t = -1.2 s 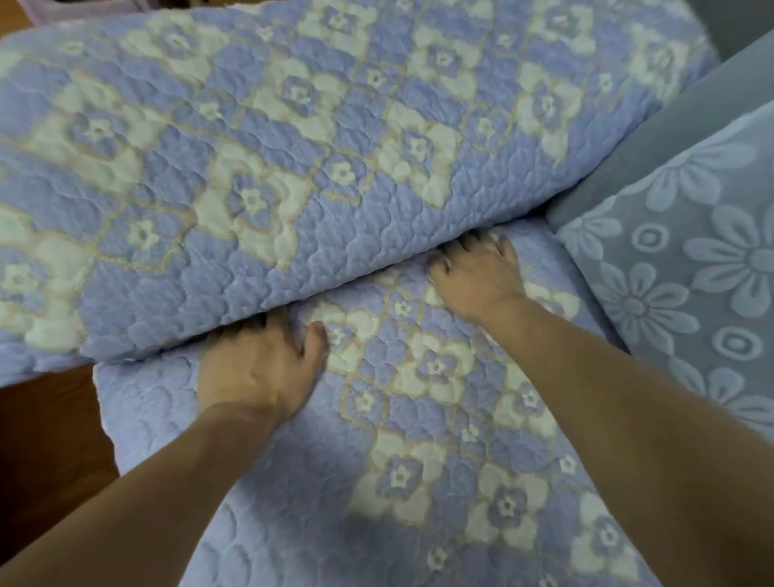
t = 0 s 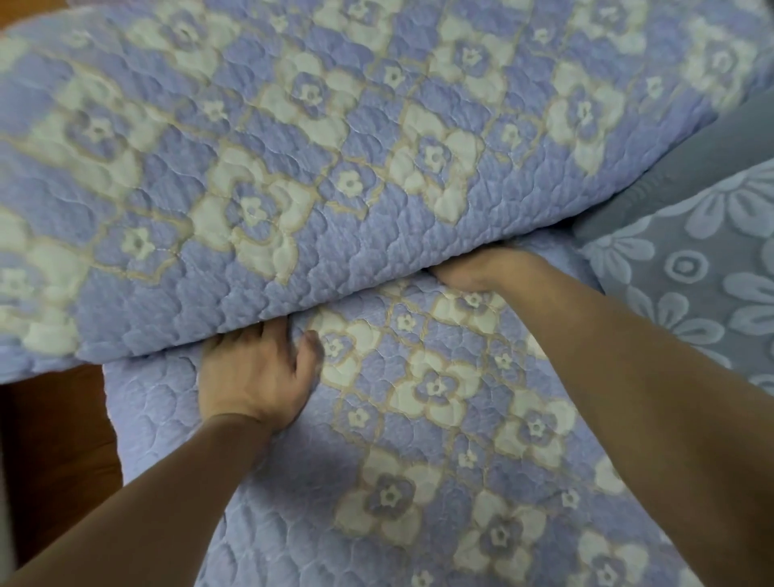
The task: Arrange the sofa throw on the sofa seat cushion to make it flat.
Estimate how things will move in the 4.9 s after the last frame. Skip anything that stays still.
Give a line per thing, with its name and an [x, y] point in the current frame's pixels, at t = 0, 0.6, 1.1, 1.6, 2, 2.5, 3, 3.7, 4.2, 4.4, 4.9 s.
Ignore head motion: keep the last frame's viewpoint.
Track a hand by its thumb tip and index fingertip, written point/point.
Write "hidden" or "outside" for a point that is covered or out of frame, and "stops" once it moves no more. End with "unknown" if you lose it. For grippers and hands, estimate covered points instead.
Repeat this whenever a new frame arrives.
purple quilted floral sofa throw: [411, 436] [386, 475] [250, 548] [243, 536] [237, 546] [239, 546] [229, 532] [218, 551] [249, 537] [266, 523] [304, 540]
left hand: [304, 336]/[275, 342] [300, 332]/[286, 324] [81, 459]/[62, 402] [106, 371]/[123, 366] [131, 368]/[146, 372] [138, 361]/[184, 369] [141, 377]/[147, 367] [140, 385]/[168, 376] [179, 371]/[171, 372] [124, 377]/[149, 380] [154, 372]/[171, 364]
right hand: [412, 252]/[418, 215] [321, 315]/[328, 310] [186, 377]/[213, 344] [197, 373]/[219, 339] [198, 372]/[212, 330] [179, 370]/[195, 334] [175, 356]/[200, 338] [120, 391]/[149, 382] [113, 402]/[169, 380] [106, 383]/[170, 371] [199, 403]/[221, 345]

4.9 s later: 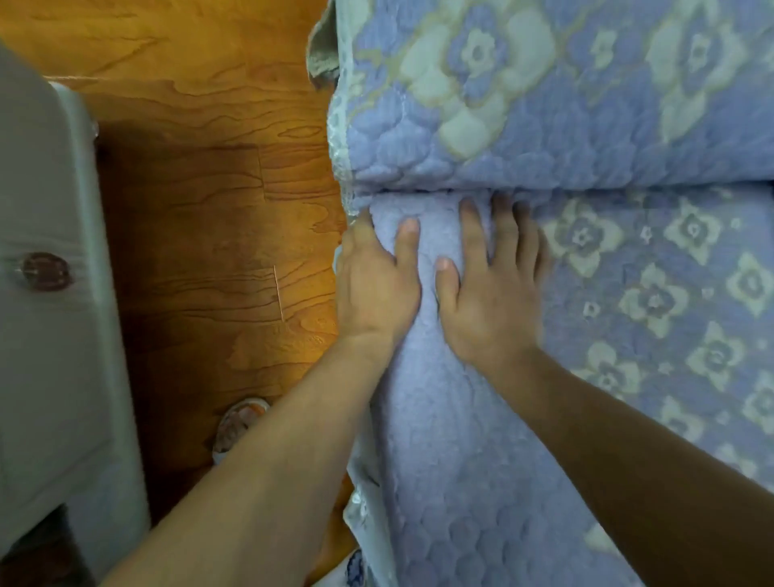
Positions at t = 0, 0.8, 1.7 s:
purple quilted floral sofa throw: [568, 399] [713, 568] outside
left hand: [409, 217]/[380, 217] [482, 372]/[484, 307] outside
right hand: [448, 260]/[476, 208] [582, 497]/[615, 460] outside

